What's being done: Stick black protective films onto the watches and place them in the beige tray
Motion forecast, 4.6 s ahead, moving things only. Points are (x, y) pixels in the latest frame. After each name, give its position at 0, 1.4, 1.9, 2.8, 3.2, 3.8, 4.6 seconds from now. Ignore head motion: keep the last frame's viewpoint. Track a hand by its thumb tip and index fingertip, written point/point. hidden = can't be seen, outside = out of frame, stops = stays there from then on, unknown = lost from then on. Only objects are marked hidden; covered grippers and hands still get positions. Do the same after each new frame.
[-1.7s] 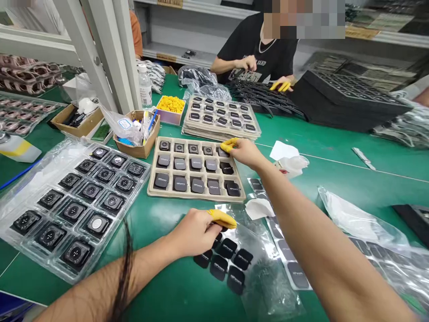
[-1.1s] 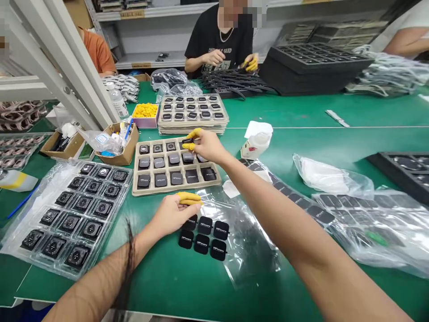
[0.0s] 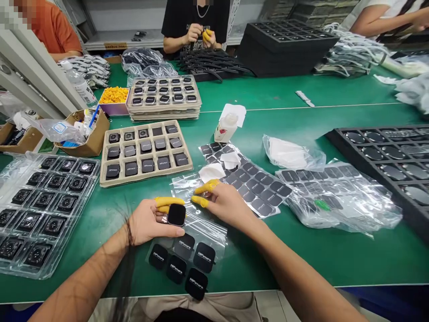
black square smartwatch body: (176, 214) (173, 205) (175, 203) (174, 204) (176, 213) (182, 218) (187, 224)
small white wiping cloth: (211, 173) (182, 204) (188, 192) (197, 182) (196, 176) stops
clear plastic backing sheet with black films: (191, 241) (191, 241) (191, 241) (191, 241) (191, 241) (199, 224) (203, 223)
black protective film: (156, 209) (156, 209) (156, 209) (156, 209) (156, 209) (182, 199) (193, 181)
left hand: (183, 233)/(183, 204) (181, 216)/(177, 196) (182, 215)/(177, 195) (182, 214)/(176, 196) (182, 223)/(179, 201) (186, 228)/(188, 209) (191, 236)/(192, 212)
right hand: (194, 198)/(195, 194) (178, 204)/(176, 205) (179, 195)/(179, 196) (198, 176)/(196, 175) (191, 194)/(184, 184) (190, 194)/(185, 191) (200, 179)/(199, 181)

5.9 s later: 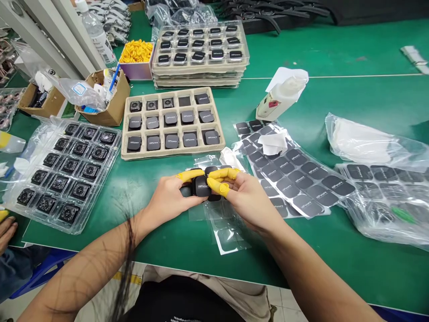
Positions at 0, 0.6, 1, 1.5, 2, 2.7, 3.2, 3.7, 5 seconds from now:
black square smartwatch body: (202, 187) (201, 188) (201, 188) (201, 188) (201, 188) (200, 187) (203, 189) (213, 123) (183, 100)
black square smartwatch body: (168, 103) (168, 103) (168, 103) (168, 103) (168, 103) (168, 103) (168, 103) (168, 103) (205, 184)
clear plastic backing sheet with black films: (221, 213) (221, 213) (221, 213) (221, 213) (221, 213) (221, 213) (221, 213) (216, 203) (220, 204)
black protective film: (202, 185) (201, 186) (201, 186) (201, 186) (200, 186) (200, 185) (202, 187) (208, 120) (183, 100)
left hand: (204, 198)/(204, 174) (205, 198)/(204, 175) (205, 199)/(204, 175) (205, 199)/(204, 175) (204, 199)/(204, 176) (205, 198)/(203, 175) (210, 203)/(209, 177) (205, 189)/(203, 174) (207, 197)/(202, 174)
right hand: (205, 185)/(207, 177) (204, 184)/(207, 177) (204, 184)/(207, 178) (204, 184)/(206, 177) (203, 184)/(207, 177) (208, 179)/(210, 173) (198, 178)/(204, 162) (210, 113)/(212, 116) (197, 182)/(196, 178)

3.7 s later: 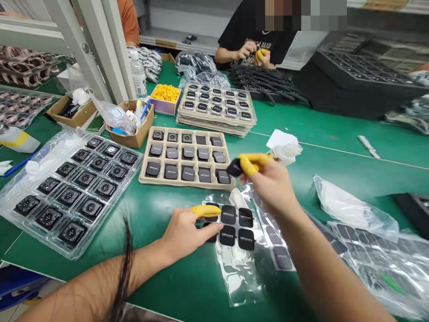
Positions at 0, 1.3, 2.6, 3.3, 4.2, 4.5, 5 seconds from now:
black square smartwatch body: (235, 167) (203, 139) stops
black square smartwatch body: (187, 139) (218, 221) (206, 222) (213, 214) (206, 207) (205, 206) (209, 213)
small white wiping cloth: (237, 198) (237, 198) (207, 222) (234, 206) (245, 189) stops
black protective film: (235, 166) (203, 138) stops
left hand: (222, 228)/(220, 212) (222, 236)/(217, 211) (219, 234)/(221, 213) (221, 230)/(218, 207) (220, 222)/(209, 206) (220, 220)/(209, 199) (219, 228)/(216, 204)
right hand: (234, 160)/(233, 161) (218, 220)/(216, 216) (224, 219)/(218, 220) (228, 210)/(228, 212) (246, 203)/(244, 194) (245, 204)/(246, 203) (259, 217)/(258, 212)

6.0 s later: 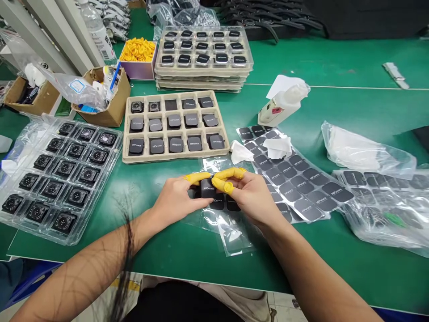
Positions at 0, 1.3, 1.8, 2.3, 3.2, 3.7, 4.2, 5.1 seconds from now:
black square smartwatch body: (208, 189) (208, 189) (200, 116) (187, 111) (170, 104) stops
black square smartwatch body: (154, 106) (154, 106) (154, 106) (151, 109) (201, 183) (205, 190) (201, 186) (200, 187)
small white wiping cloth: (241, 153) (241, 153) (241, 153) (241, 153) (241, 153) (240, 151) (206, 185) (209, 187)
clear plastic backing sheet with black films: (227, 211) (227, 211) (220, 202) (221, 209) (225, 214) stops
black protective film: (208, 187) (208, 187) (200, 115) (187, 110) (170, 104) stops
left hand: (210, 200)/(209, 177) (213, 200)/(211, 180) (204, 189)/(208, 175) (201, 190)/(210, 178) (212, 194)/(206, 170) (213, 204)/(211, 180) (206, 198)/(207, 176) (206, 195)/(205, 174)
right hand: (211, 187)/(214, 178) (206, 180)/(206, 175) (195, 112)/(197, 110) (148, 116)/(155, 109) (205, 175)/(201, 176) (245, 152)/(248, 150) (209, 186)/(200, 190) (209, 177)/(204, 179)

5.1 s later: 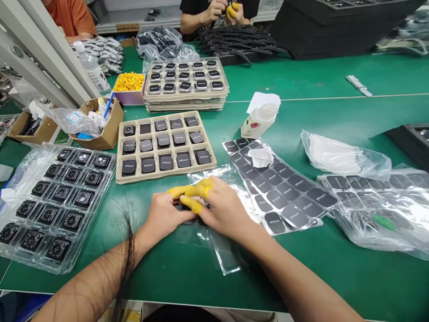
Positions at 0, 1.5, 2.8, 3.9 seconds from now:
black square smartwatch body: (191, 204) (188, 193) (194, 198) (195, 204)
small white wiping cloth: (200, 203) (229, 169) stops
left hand: (197, 212)/(195, 191) (198, 204)/(188, 182) (198, 208)/(194, 186) (201, 216)/(200, 195)
right hand: (196, 194)/(193, 196) (255, 174)/(247, 174) (191, 197)/(197, 190) unknown

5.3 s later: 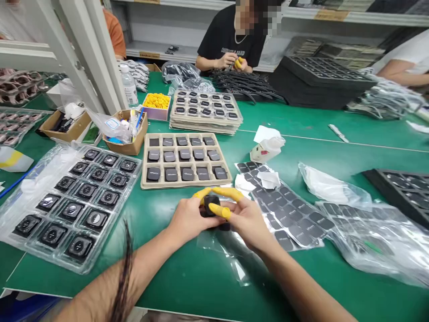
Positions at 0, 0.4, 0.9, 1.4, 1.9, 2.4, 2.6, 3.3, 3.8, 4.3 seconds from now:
black square smartwatch body: (211, 204) (213, 208) (231, 234) (215, 213) (214, 209) (215, 210) (219, 216) (226, 223) (226, 228) (236, 240)
small white wiping cloth: (244, 184) (244, 184) (246, 183) (223, 210) (227, 217) (230, 201) (253, 178) stops
clear plastic backing sheet with black films: (228, 243) (228, 243) (228, 243) (228, 243) (228, 243) (228, 243) (228, 243) (228, 243) (238, 239) (237, 235)
black protective film: hidden hidden hidden hidden hidden hidden (218, 201) (218, 201) (221, 206) (225, 194)
left hand: (224, 221)/(217, 202) (222, 219)/(216, 199) (238, 255)/(237, 224) (225, 226)/(221, 205) (222, 223)/(217, 204) (226, 223)/(218, 203) (229, 227)/(222, 204) (231, 232)/(234, 215) (229, 234)/(236, 222) (242, 251)/(245, 229)
right hand: (215, 203)/(214, 189) (217, 203)/(214, 203) (240, 190)/(240, 187) (235, 206)/(233, 201) (224, 207)/(219, 207) (238, 192)/(233, 190) (246, 195)/(241, 182) (240, 200)/(234, 199) (251, 206)/(234, 202) (249, 199)/(239, 193)

